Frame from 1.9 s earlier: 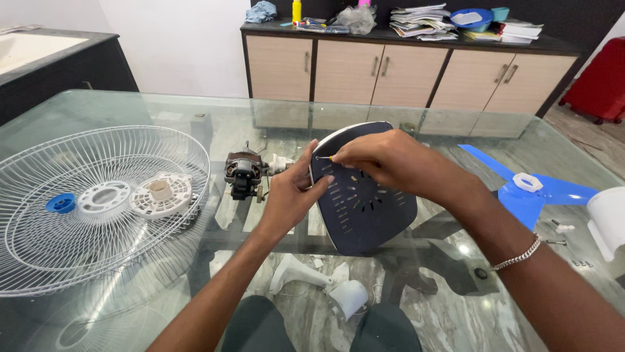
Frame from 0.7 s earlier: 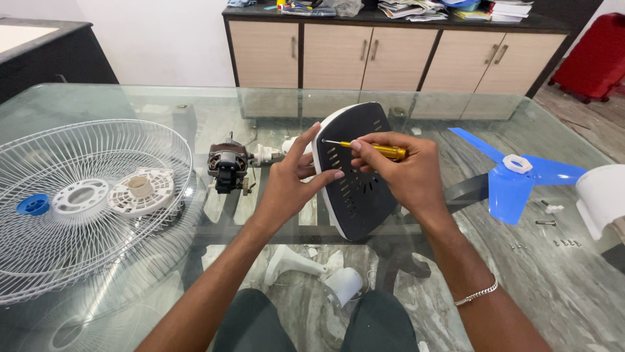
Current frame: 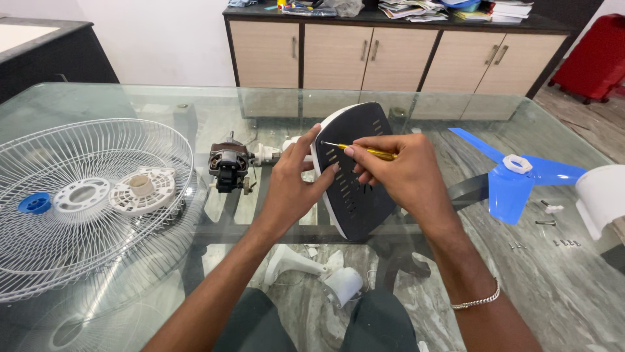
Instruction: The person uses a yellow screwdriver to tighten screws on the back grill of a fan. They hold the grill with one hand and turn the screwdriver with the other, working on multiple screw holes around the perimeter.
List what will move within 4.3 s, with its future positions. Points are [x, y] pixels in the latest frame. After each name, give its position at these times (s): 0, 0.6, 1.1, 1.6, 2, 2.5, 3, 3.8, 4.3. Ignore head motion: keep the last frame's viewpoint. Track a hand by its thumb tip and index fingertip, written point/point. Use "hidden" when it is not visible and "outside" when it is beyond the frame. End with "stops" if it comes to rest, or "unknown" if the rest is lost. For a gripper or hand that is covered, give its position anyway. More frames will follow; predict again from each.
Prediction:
yellow screwdriver: [361, 150] [349, 141] [353, 146] [353, 152] [370, 143] [365, 150] [349, 170] stops
white fan base with dark vented plate: [356, 173] [357, 172] [358, 173] [355, 167] [354, 158] [360, 156] stops
left hand: [335, 167]/[319, 122] [333, 167]/[317, 122] [336, 170]/[318, 125] [336, 167]/[313, 123] [333, 174]/[303, 147] [332, 179]/[304, 151] [334, 180]/[307, 129] [337, 180]/[311, 129] [340, 182]/[315, 128]
right hand: [351, 150]/[351, 141] [358, 152]/[348, 136] [358, 154]/[352, 139] [355, 164]/[353, 149] [368, 145]/[369, 136] [364, 153]/[369, 145] [344, 174]/[342, 162] stops

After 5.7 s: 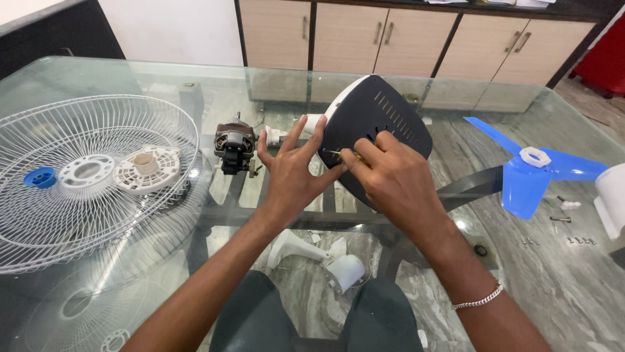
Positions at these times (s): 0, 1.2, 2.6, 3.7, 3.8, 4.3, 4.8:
yellow screwdriver: [355, 156] [357, 163] [359, 164] [353, 168] [353, 170] [345, 154] [363, 160]
right hand: [360, 166]/[349, 150] [349, 164]/[353, 154] [351, 168]/[355, 154] [344, 164]/[347, 169] [343, 165]/[347, 175] [350, 165]/[349, 151] [355, 174]/[360, 158]

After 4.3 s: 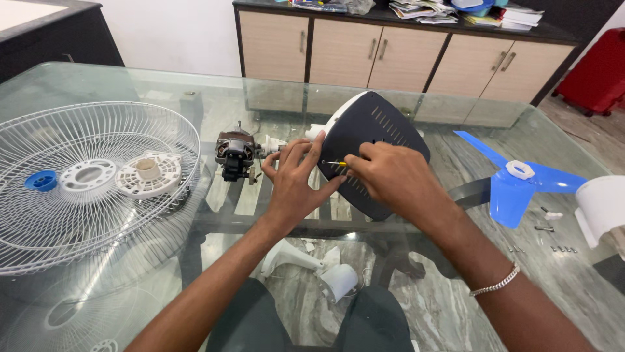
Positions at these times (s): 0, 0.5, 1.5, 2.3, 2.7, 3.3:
yellow screwdriver: [347, 164] [365, 170] [371, 166] [356, 177] stops
right hand: [352, 175]/[351, 161] [357, 183]/[362, 168] [367, 166]/[373, 160] [349, 175]/[356, 174] stops

